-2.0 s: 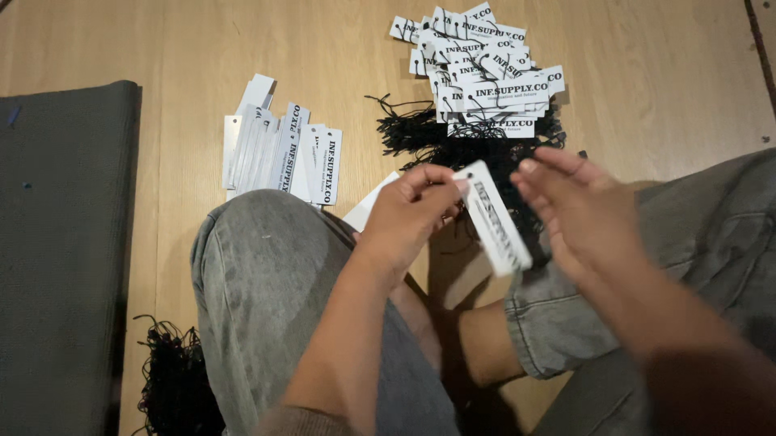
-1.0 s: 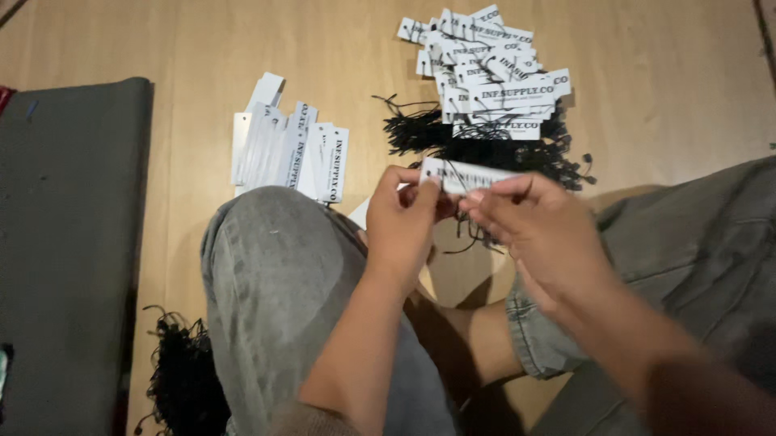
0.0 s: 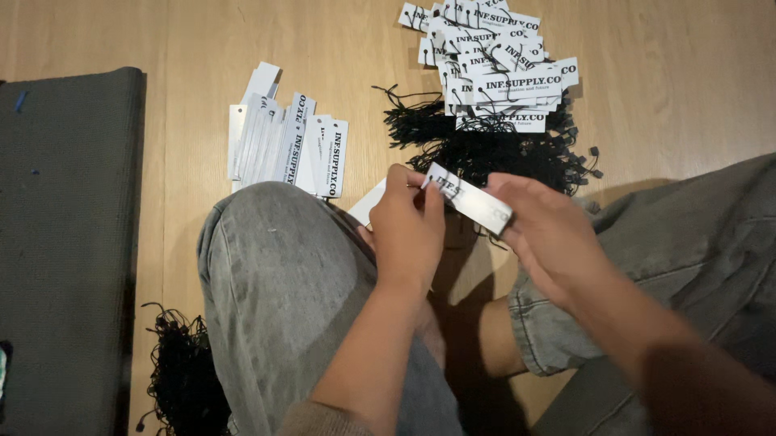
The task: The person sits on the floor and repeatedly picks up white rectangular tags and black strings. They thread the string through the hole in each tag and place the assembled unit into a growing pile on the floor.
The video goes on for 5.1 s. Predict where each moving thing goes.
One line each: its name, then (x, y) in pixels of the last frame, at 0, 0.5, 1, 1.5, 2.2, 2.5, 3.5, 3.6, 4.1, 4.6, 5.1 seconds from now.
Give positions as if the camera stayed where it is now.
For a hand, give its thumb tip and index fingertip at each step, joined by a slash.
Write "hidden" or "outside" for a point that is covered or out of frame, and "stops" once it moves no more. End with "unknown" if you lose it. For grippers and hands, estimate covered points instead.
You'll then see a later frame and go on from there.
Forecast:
white printed hang tag: (467, 199) (531, 92) (529, 103) stops
white printed hang tag: (329, 156) (329, 156) (324, 134) (317, 149) (370, 153) (457, 204) (481, 246) (476, 241) (491, 205) (526, 211) (519, 201)
black string: (449, 187) (511, 84) (509, 94) stops
black string: hidden hidden hidden (434, 204) (458, 197) (471, 217) (481, 217) (482, 218) (454, 218) (479, 178) (459, 170)
left hand: (431, 187)/(427, 189) (350, 150)/(336, 133) (306, 161)/(313, 147) (313, 162)/(308, 154) (385, 165)/(389, 106) (450, 176)/(457, 166) (471, 200)/(470, 194) (470, 198)/(472, 195) (444, 183)/(453, 190) (478, 180)/(478, 190) (459, 180)/(469, 191)
right hand: (499, 186)/(488, 182) (555, 89)/(571, 66) (441, 221)/(426, 182) (446, 207)/(445, 202) (458, 188)/(456, 175) (469, 196)/(459, 184) (483, 210)/(493, 179) (483, 208)/(493, 176) (443, 199)/(443, 222) (495, 181)/(493, 159) (528, 178)/(563, 148)

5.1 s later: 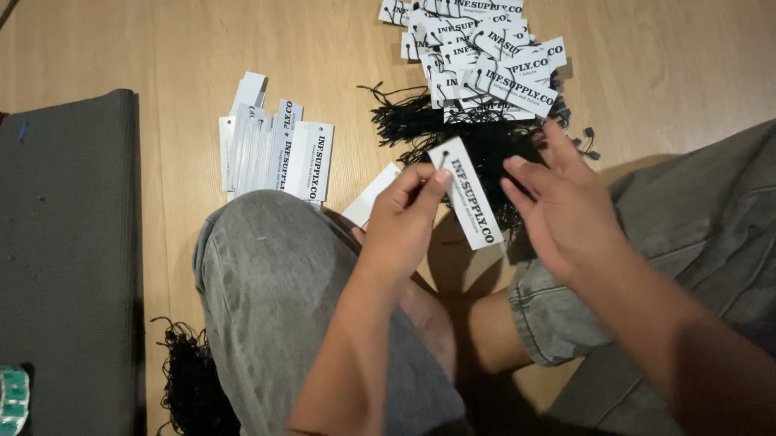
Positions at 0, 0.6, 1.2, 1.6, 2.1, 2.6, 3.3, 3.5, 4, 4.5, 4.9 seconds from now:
white printed hang tag: (467, 194) (488, 208) (488, 196) (457, 201) (471, 167) (436, 170) (452, 179) (447, 174) (502, 81) stops
white printed hang tag: (312, 161) (312, 161) (312, 161) (312, 161) (312, 161) (312, 161) (312, 161) (312, 161) (312, 161) (296, 138) (289, 147)
white printed hang tag: hidden hidden hidden hidden hidden hidden hidden hidden hidden (313, 143) (324, 169)
black string: (443, 163) (465, 174) (455, 165) (466, 170) (449, 176) (421, 170) (436, 180) (432, 175) (485, 81) stops
left hand: (444, 173)/(455, 184) (477, 185)/(478, 179) (461, 176)/(463, 172) (429, 189)/(422, 179) (426, 172)/(425, 172) (406, 173)/(408, 179) (416, 184)/(412, 186) (411, 176)/(407, 183) (338, 152)/(322, 140) (294, 165)/(292, 149) (309, 161)/(297, 155)
right hand: (515, 165)/(552, 131) (463, 210)/(443, 234) (509, 180)/(487, 185) (504, 163)/(496, 149) (487, 195)/(481, 191) (472, 183)/(460, 180) (486, 182)/(478, 178) (496, 149)/(479, 157) (528, 80)/(542, 56) (419, 217)/(402, 188) (418, 198)/(426, 196)

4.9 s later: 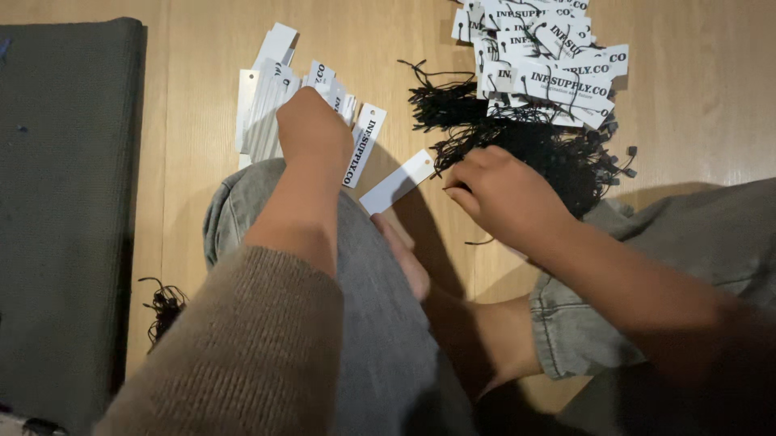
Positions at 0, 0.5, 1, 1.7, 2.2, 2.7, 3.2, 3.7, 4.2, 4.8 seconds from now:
white printed hang tag: (336, 119) (402, 187) (475, 217) (532, 254) (548, 257) (526, 258) (519, 262) (520, 257) (525, 217) (586, 231)
black string: (441, 176) (458, 190) (506, 183) (521, 205) (527, 191) (529, 207) (530, 215) (526, 208) (502, 205) (496, 163)
left hand: (335, 134)/(324, 126) (399, 132)/(408, 113) (435, 151)/(436, 149) (509, 191)/(511, 179) (511, 193)/(511, 187) (514, 205)/(511, 197) (523, 210)/(517, 199) (527, 193)/(529, 179) (490, 172)/(488, 171) (390, 146)/(407, 139)
right hand: (451, 193)/(458, 192) (465, 182)/(457, 167) (518, 180)/(511, 160) (513, 197)/(516, 168) (524, 187)/(523, 149) (522, 194)/(522, 149) (526, 199)/(523, 150) (531, 194)/(529, 150) (529, 186)/(507, 171) (543, 198)/(541, 187)

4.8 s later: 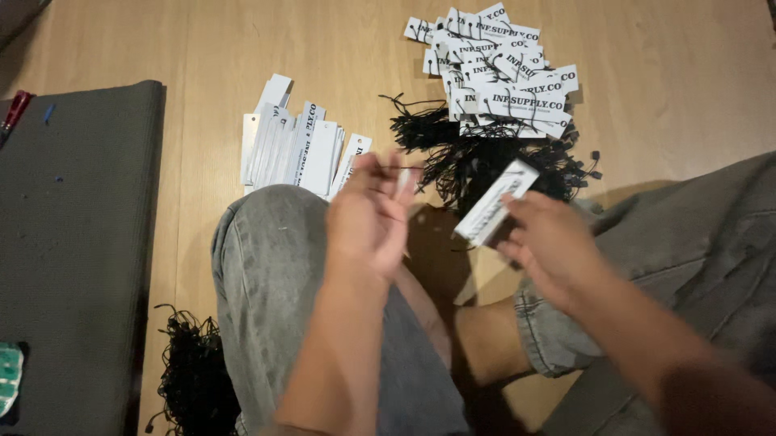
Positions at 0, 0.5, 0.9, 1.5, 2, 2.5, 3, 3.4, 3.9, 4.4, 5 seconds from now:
white printed hang tag: (497, 202) (498, 232) (511, 243) (488, 189) (489, 195) (498, 242) (492, 234) (469, 206) (464, 181) (507, 212) (471, 177)
black string: (461, 172) (475, 200) (502, 201) (460, 175) (462, 172) (501, 200) (498, 196) (458, 171) (438, 188) (486, 197) (449, 181)
left hand: (368, 164)/(381, 157) (473, 192)/(470, 200) (491, 203)/(490, 217) (460, 185)/(448, 183) (464, 183)/(473, 191) (489, 212)/(509, 218) (488, 203)/(504, 224) (458, 188)/(463, 189) (436, 188)/(432, 194) (482, 207)/(490, 207) (448, 185)/(444, 196)
right hand: (503, 198)/(507, 192) (492, 229)/(483, 192) (539, 189)/(534, 167) (497, 192)/(492, 194) (497, 192)/(483, 208) (495, 201)/(470, 220) (514, 196)/(497, 199) (515, 183)/(515, 153) (471, 228)/(467, 208) (538, 191)/(542, 167) (474, 222)/(482, 202)

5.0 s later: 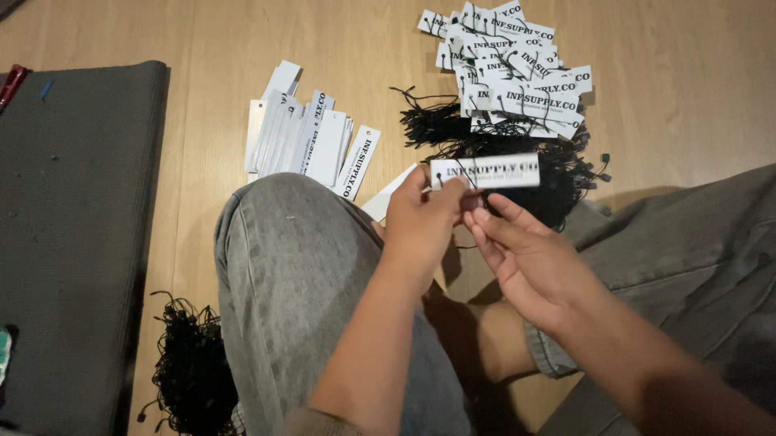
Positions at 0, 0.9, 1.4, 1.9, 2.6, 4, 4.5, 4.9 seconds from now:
white printed hang tag: (485, 172) (495, 219) (511, 177) (543, 114) (550, 125) stops
white printed hang tag: (356, 163) (356, 163) (356, 163) (356, 163) (363, 155) (420, 171) (463, 217) (469, 230)
black string: (461, 176) (478, 200) (500, 169) (531, 112) (537, 121) stops
black string: hidden hidden hidden hidden hidden (443, 155) (484, 186) (489, 201)
left hand: (460, 179)/(456, 190) (470, 204)/(467, 202) (480, 164)/(491, 179) (408, 152)/(405, 146) (360, 148)/(350, 140) (420, 162)/(418, 155) (464, 175)/(454, 169) (470, 190)/(464, 181)
right hand: (483, 218)/(492, 199) (520, 209)/(509, 188) (529, 180)/(544, 147) (564, 114)/(591, 83) (453, 232)/(442, 205) (436, 183)/(443, 177) (480, 186)/(475, 173) (487, 201)/(476, 170)

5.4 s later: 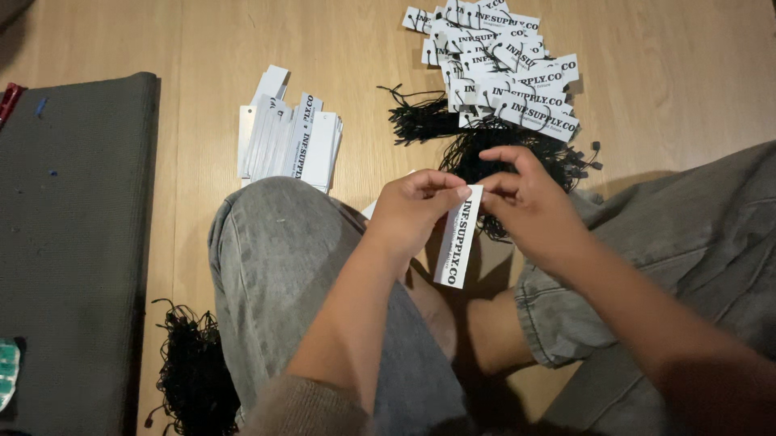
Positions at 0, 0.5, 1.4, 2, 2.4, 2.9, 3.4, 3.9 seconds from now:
white printed hang tag: (458, 236) (452, 227) (497, 196) (499, 217) (496, 225) (497, 232) (446, 180) (482, 210)
black string: (481, 206) (484, 211) (487, 161) (467, 190) (469, 197) (481, 196) (436, 181) (475, 186)
left hand: (467, 195)/(465, 187) (466, 192)/(470, 185) (444, 144)/(443, 167) (467, 168)/(471, 184) (475, 176)/(482, 184) (485, 187)/(486, 180) (404, 166)/(410, 165) (462, 171)/(457, 180)
right hand: (484, 200)/(483, 154) (492, 204)/(491, 164) (494, 165)/(494, 124) (476, 189)/(498, 114) (485, 175)/(492, 134) (506, 185)/(498, 162) (463, 198)/(475, 176) (502, 177)/(509, 153)

